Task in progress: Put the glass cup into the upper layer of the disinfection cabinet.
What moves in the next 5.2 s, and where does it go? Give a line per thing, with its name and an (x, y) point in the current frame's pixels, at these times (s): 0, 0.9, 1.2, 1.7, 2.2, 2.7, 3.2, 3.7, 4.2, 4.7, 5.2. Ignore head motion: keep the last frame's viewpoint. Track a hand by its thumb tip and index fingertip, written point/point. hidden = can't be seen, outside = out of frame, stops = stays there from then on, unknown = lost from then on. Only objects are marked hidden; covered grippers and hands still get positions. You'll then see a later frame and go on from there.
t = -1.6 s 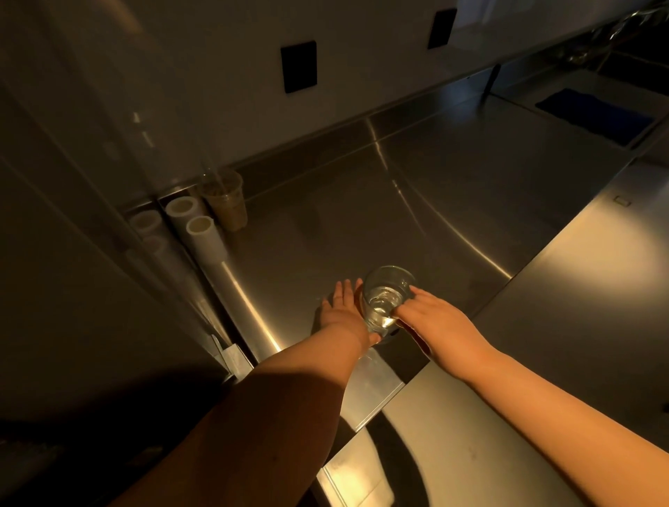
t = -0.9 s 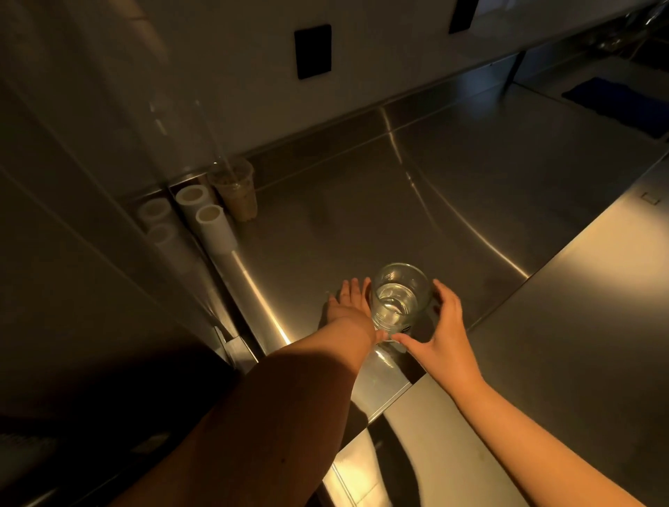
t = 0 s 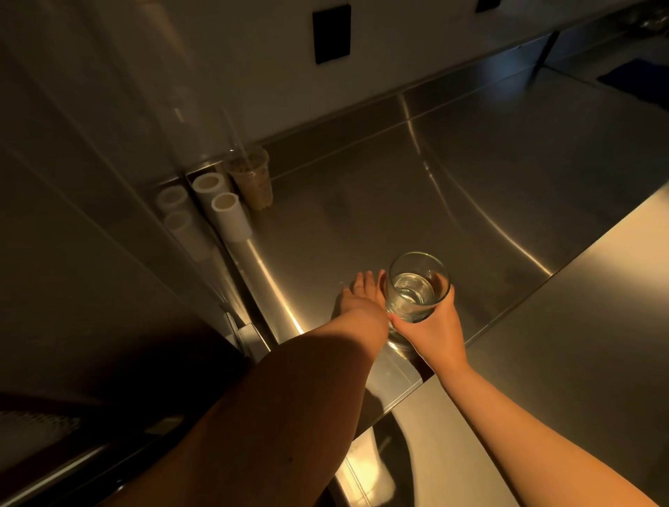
tall clear glass cup: (416, 284) (500, 256) (565, 321) hidden hidden hidden hidden hidden hidden hidden hidden
short clear glass cup: (408, 310) (476, 324) outside hidden hidden hidden hidden hidden hidden hidden hidden
left hand: (371, 327)/(375, 274) (398, 264)/(428, 294) (393, 325)/(438, 322) unknown
right hand: (380, 312)/(425, 272) (452, 319)/(513, 225) (450, 476)/(554, 249) unknown

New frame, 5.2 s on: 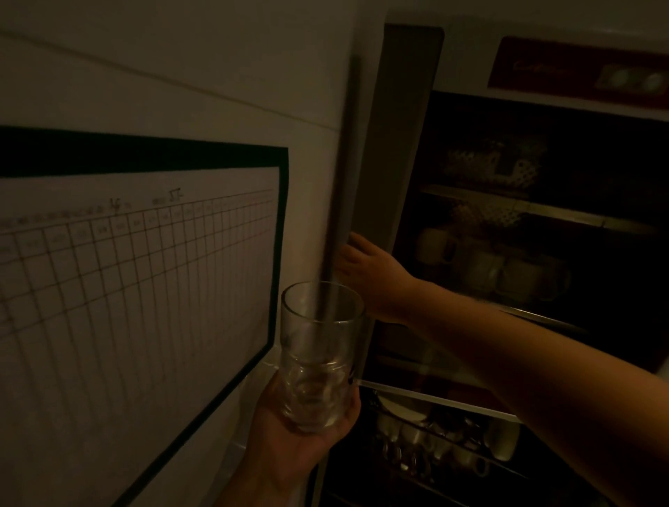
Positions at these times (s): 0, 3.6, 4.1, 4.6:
tall clear glass cup: (320, 340) hidden (380, 326) (423, 339)
short clear glass cup: (316, 398) hidden hidden (412, 401)
glass-paneled cabinet door with red control strip: (512, 235) outside stops
right hand: (349, 286)/(332, 266) (321, 249)/(345, 258) (347, 286)/(391, 272) (390, 321)/(438, 270)

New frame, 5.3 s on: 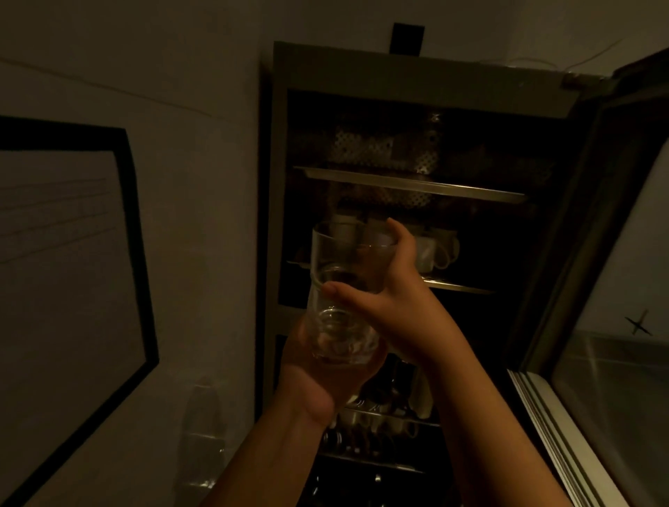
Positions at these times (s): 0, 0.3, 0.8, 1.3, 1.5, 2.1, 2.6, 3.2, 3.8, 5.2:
tall clear glass cup: (350, 277) (380, 254) (404, 202) (429, 147) (436, 143) (450, 146) (454, 142) (464, 149) (453, 153) (455, 157)
short clear glass cup: (344, 333) (378, 302) (395, 239) (392, 185) (397, 188) (412, 186) (412, 182) (396, 160) (397, 144) (395, 134)
left hand: (330, 298)/(363, 292) (362, 271)/(389, 268) (360, 222)/(404, 236) (373, 184)/(401, 196) (379, 182)/(405, 196) (391, 180)/(418, 195) (390, 175)/(416, 189) (379, 154)/(376, 156) (393, 157)/(361, 132) (404, 161)/(375, 105)
right hand: (321, 290)/(382, 208) (363, 264)/(407, 195) (389, 199)/(422, 161) (408, 149)/(448, 120) (424, 140)/(452, 121) (434, 148)/(474, 121) (432, 160)/(461, 132) (448, 167)/(480, 137) (441, 175)/(475, 147) (444, 171)/(485, 141)

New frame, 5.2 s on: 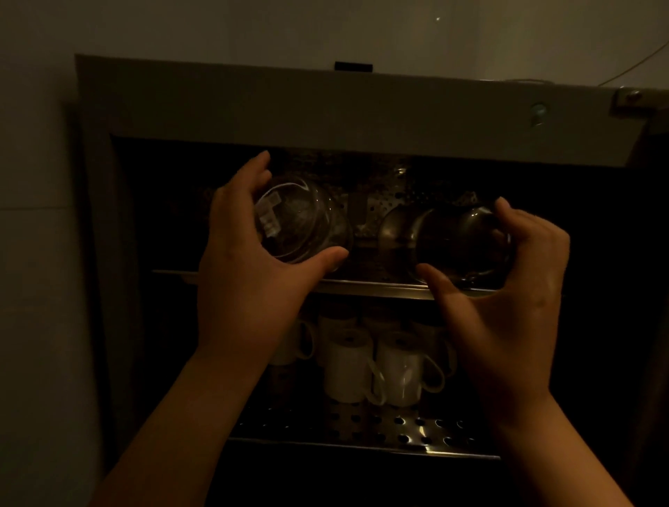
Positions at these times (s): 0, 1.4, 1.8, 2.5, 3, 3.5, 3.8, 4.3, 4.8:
tall clear glass cup: (444, 243) (419, 234) (415, 236) (412, 233) (412, 239) stops
short clear glass cup: (299, 222) (333, 231) (336, 234) (336, 237) (334, 242) stops
left hand: (347, 257)/(274, 155) (366, 243)/(338, 205) (366, 240)/(339, 209) (359, 234)/(335, 216) (357, 244)/(331, 204) (368, 299)/(339, 261) (369, 299)/(339, 261) (379, 339)/(352, 274) outside/(588, 406)
right hand: (426, 266)/(496, 209) (405, 240)/(443, 194) (394, 249)/(424, 202) (399, 230)/(424, 195) (404, 249)/(431, 205) (401, 286)/(416, 256) (403, 284)/(414, 266) (420, 317)/(437, 275) outside

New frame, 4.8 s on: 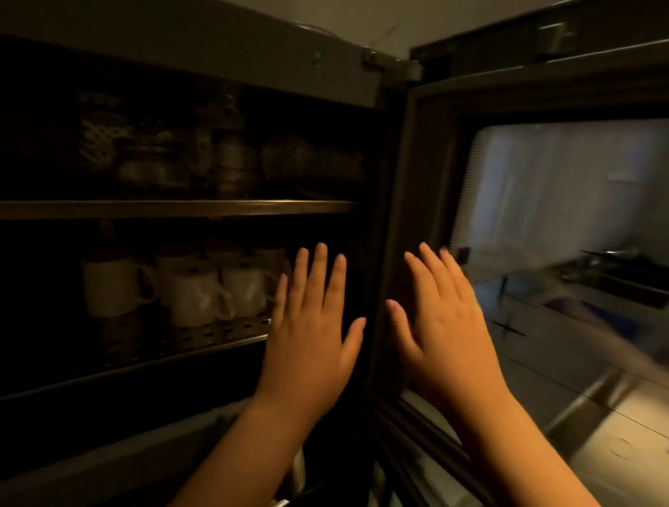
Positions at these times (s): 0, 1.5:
left hand: (361, 317)/(338, 253) outside

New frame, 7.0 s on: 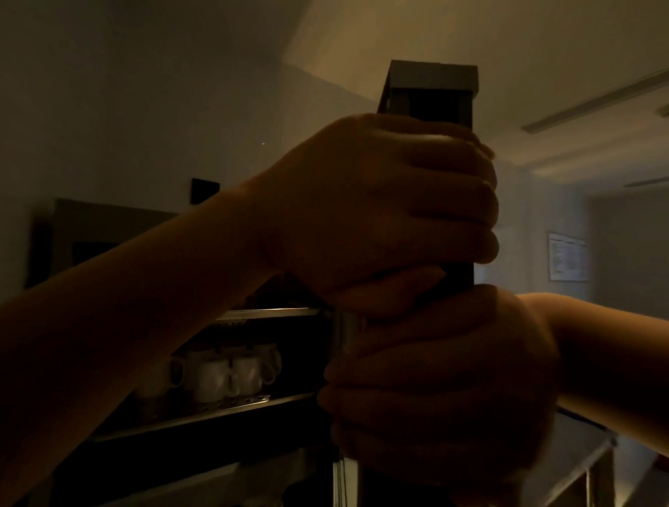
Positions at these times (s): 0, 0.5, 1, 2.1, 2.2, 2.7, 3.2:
glass-paneled cabinet door with red control strip: hidden hidden (231, 332) (225, 338) (226, 336) (215, 335) (215, 335)

